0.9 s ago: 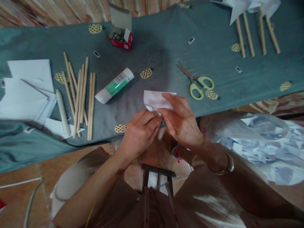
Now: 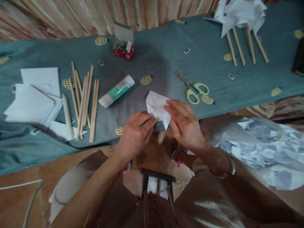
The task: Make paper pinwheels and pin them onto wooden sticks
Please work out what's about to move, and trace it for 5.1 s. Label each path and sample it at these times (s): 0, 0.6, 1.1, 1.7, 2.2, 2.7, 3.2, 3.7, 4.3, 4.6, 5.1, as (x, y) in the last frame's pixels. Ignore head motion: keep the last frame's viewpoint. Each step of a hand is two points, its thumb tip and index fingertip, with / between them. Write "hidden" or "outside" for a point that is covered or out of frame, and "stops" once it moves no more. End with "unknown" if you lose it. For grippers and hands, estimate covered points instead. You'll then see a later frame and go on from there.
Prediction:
white folded paper pinwheel: (158, 109) (155, 108) (153, 110) (153, 112) (153, 111) (156, 112) (154, 106) (154, 106) (157, 110) (155, 110) (155, 108)
left hand: (154, 125)/(157, 121) (154, 120)/(152, 115) (156, 124)/(154, 122) (154, 129)/(154, 127) (157, 128)/(156, 125) (157, 129)/(156, 127) (155, 122)/(157, 118) (155, 122)/(157, 119) (153, 125)/(156, 122) (153, 126)/(156, 123) (153, 125)/(158, 120)
right hand: (172, 119)/(161, 108) (173, 119)/(163, 109) (169, 123)/(160, 116) (166, 125)/(163, 122) (168, 126)/(164, 121) (167, 127)/(160, 122) (166, 119)/(159, 117) (168, 125)/(164, 125) (166, 124)/(161, 122) (162, 120)/(161, 121) (161, 115)/(160, 117)

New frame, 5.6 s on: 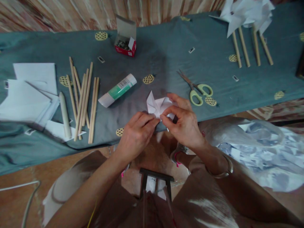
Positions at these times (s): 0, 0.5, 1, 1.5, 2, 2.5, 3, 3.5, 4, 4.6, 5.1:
left hand: (156, 126)/(160, 122) (156, 125)/(160, 121) (156, 125)/(159, 121) (157, 125)/(159, 121) (156, 124)/(159, 120) (146, 117)/(151, 115) (158, 128)/(157, 123) (156, 129)/(156, 126) (156, 131)/(156, 128) (154, 131)/(160, 126) (154, 131)/(160, 127)
right hand: (164, 115)/(163, 118) (163, 115)/(162, 118) (162, 116)/(157, 114) (163, 118)/(156, 115) (171, 117)/(160, 110) (176, 115)/(168, 111) (175, 121)/(164, 119) (169, 126)/(165, 122) (163, 121)/(163, 121) (162, 121)/(160, 119) (163, 119)/(159, 119)

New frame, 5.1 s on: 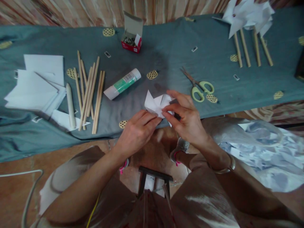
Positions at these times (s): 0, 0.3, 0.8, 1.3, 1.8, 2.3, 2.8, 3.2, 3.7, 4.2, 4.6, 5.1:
left hand: (156, 124)/(162, 120) (157, 124)/(163, 120) (157, 125)/(162, 121) (158, 124)/(162, 122) (157, 124)/(162, 121) (156, 124)/(161, 121) (150, 120)/(153, 118) (149, 109)/(153, 107) (152, 108)/(156, 107) (154, 107)/(156, 102) (154, 107)/(156, 101) (154, 108)/(156, 99)
right hand: (165, 112)/(162, 113) (164, 112)/(162, 108) (165, 114)/(162, 114) (163, 114)/(161, 115) (163, 115)/(160, 115) (164, 117)/(156, 113) (165, 118)/(156, 113) (166, 117)/(156, 113) (167, 118)/(158, 113) stops

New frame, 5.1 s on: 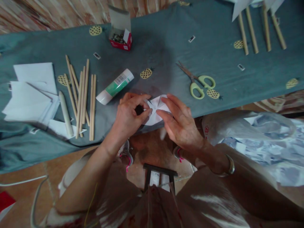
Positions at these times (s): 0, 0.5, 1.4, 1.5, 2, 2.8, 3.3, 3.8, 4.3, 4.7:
left hand: (150, 109)/(152, 100) (150, 109)/(152, 100) (151, 109)/(152, 102) (150, 109)/(152, 101) (151, 109)/(152, 101) (152, 110)/(153, 102) (152, 114)/(154, 115) (152, 112)/(153, 113) (152, 110)/(152, 108) (152, 109)/(152, 105)

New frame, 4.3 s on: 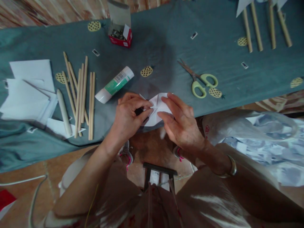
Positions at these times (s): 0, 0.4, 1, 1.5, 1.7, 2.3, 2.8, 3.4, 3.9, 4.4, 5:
white folded paper pinwheel: (155, 109) (155, 109) (155, 109) (154, 110) (152, 108) (153, 105) (144, 109) (132, 110) (128, 113) (126, 113) (132, 115)
left hand: (152, 109)/(152, 108) (152, 109)/(153, 104) (152, 109)/(153, 101) (151, 107)/(149, 98) (144, 105)/(142, 98) (141, 115)/(142, 109) (133, 112)/(138, 109) (132, 115)/(128, 98) (128, 118)/(124, 97) (127, 115)/(122, 93) (133, 119)/(126, 98)
right hand: (166, 120)/(157, 116) (166, 120)/(156, 116) (165, 120)/(152, 110) (159, 122)/(153, 114) (160, 118)/(153, 115) (161, 113)/(154, 113) (152, 117)/(144, 113) (135, 138)/(130, 116) (132, 143)/(127, 117) (137, 133)/(129, 109) (126, 127)/(139, 97)

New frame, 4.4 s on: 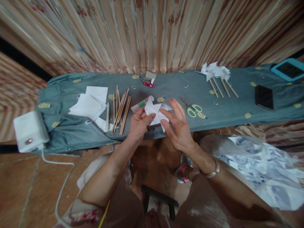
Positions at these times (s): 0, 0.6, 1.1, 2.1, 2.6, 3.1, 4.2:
white folded paper pinwheel: (156, 113) (159, 115) (158, 115) (162, 116) (160, 116) stops
left hand: (158, 114)/(153, 106) (161, 115)/(155, 108) (160, 115)/(154, 110) (158, 120)/(156, 118) (157, 119)/(155, 120) stops
right hand: (162, 121)/(159, 111) (160, 116)/(162, 108) (159, 115)/(162, 108) (163, 116)/(166, 106) (160, 117)/(162, 108) (159, 119)/(162, 110) (158, 119)/(161, 111)

